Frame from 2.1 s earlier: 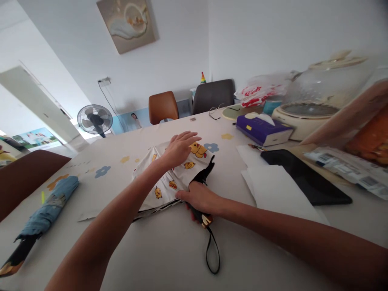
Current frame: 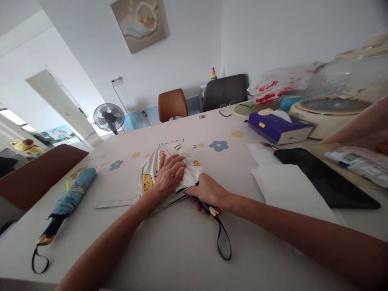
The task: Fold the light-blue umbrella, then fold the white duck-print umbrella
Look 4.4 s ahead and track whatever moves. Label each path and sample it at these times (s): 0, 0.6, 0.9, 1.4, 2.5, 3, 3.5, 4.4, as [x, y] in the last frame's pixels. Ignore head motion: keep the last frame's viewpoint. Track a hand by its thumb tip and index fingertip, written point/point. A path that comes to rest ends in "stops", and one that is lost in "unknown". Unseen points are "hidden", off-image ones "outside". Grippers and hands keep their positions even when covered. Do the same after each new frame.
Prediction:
left hand: [182, 168]/[186, 167] [179, 170]/[184, 173] [177, 170]/[182, 174] [182, 176]/[187, 180] [153, 161]/[155, 156] [154, 161]/[158, 153] [191, 157]/[200, 149] [206, 159]/[214, 161]
right hand: [190, 192]/[194, 196] [183, 185]/[186, 193] [183, 181]/[181, 198] [178, 193]/[182, 212] [180, 196]/[181, 204] [182, 198]/[188, 208] [181, 200]/[184, 208] [181, 203]/[185, 207]

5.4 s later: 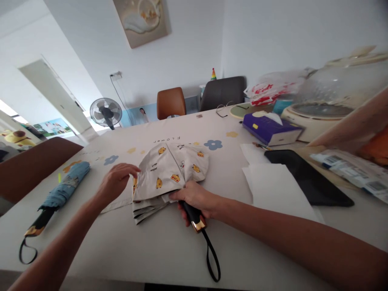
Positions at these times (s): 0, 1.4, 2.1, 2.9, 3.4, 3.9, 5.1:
white duck-print umbrella: [176, 179] [159, 180] [167, 185] [173, 178] [172, 174] [173, 173] [183, 156]
left hand: [132, 174]/[137, 179] [160, 184]/[166, 177] [171, 192]/[177, 186] [152, 187]/[168, 170] [139, 156]/[142, 132] [150, 173]/[156, 153] [173, 146]/[161, 133]
right hand: [170, 197]/[175, 197] [161, 189]/[159, 201] [165, 188]/[160, 218] [171, 199]/[176, 206] [176, 202]/[179, 201] [176, 202]/[179, 202] [176, 188]/[182, 200]

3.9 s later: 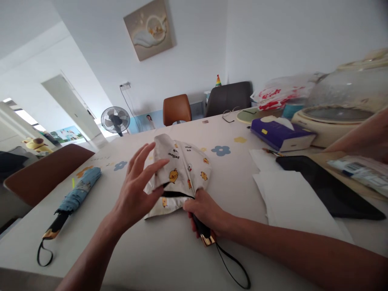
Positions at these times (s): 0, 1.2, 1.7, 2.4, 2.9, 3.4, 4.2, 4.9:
white duck-print umbrella: [182, 179] [193, 163] [187, 163] [201, 160] [200, 162] stops
left hand: [161, 180]/[168, 161] [183, 154]/[170, 141] unknown
right hand: [186, 210]/[189, 210] [186, 195]/[192, 207] [185, 193]/[187, 194] [194, 185]/[196, 190] [192, 187]/[194, 193] [192, 187]/[195, 195] [192, 188]/[195, 190] [191, 189]/[194, 190]

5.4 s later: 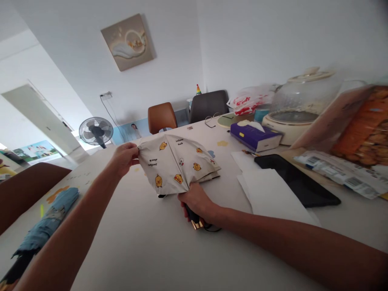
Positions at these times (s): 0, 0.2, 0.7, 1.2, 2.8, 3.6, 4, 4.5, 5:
left hand: [140, 152]/[136, 149] [144, 154]/[143, 149] [148, 151]/[153, 156] [149, 149]/[152, 149] [152, 163]/[151, 161] [195, 157]/[210, 153] [198, 157]/[207, 158] [199, 145]/[200, 146] [195, 150]/[201, 149]
right hand: [179, 200]/[183, 201] [179, 199]/[183, 199] [176, 180]/[183, 193] [180, 179]/[188, 190] [178, 190]/[183, 196] [176, 197]/[181, 199] stops

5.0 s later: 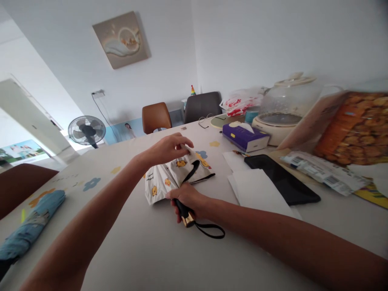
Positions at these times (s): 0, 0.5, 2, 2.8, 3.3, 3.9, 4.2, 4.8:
white duck-print umbrella: [173, 178] [174, 175] [171, 167] [171, 170] [172, 171] [172, 173] [174, 173] [174, 168]
left hand: [187, 150]/[192, 149] [179, 142]/[184, 142] [128, 188]/[133, 187] [145, 156]/[143, 160] [130, 152]/[129, 150] [200, 162]/[199, 160] [203, 154]/[204, 151] [145, 161]/[152, 158]
right hand: [168, 196]/[172, 200] [167, 196]/[172, 200] [171, 188]/[177, 195] [169, 193]/[174, 199] [167, 190]/[173, 198] [168, 191]/[173, 199] [167, 191]/[174, 198] [170, 187]/[176, 193]

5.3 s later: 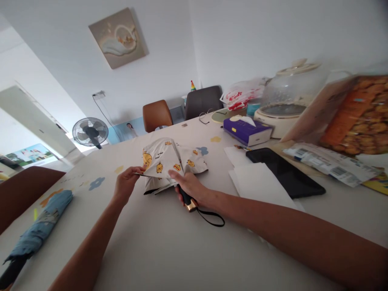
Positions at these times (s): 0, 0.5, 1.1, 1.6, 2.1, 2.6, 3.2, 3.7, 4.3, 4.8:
white duck-print umbrella: [173, 167] [174, 168] [174, 165] [178, 159] [170, 173] [164, 168] [171, 161] [166, 166] [175, 179] [177, 182]
left hand: [142, 173]/[141, 174] [141, 180]/[142, 183] [139, 159]/[139, 160] [177, 156]/[174, 151] [148, 140]/[150, 140] [113, 143]/[115, 141] [150, 143]/[149, 141] [149, 143]/[149, 142] [155, 155]/[151, 150] [199, 161]/[206, 162]
right hand: [169, 172]/[177, 184] [171, 175]/[177, 185] [173, 181]/[178, 188] [173, 184]/[174, 186] [166, 200]/[169, 197] [165, 199]/[170, 202] [170, 189]/[175, 182] [157, 198]/[159, 191] [162, 198]/[168, 202] [163, 200]/[169, 204]

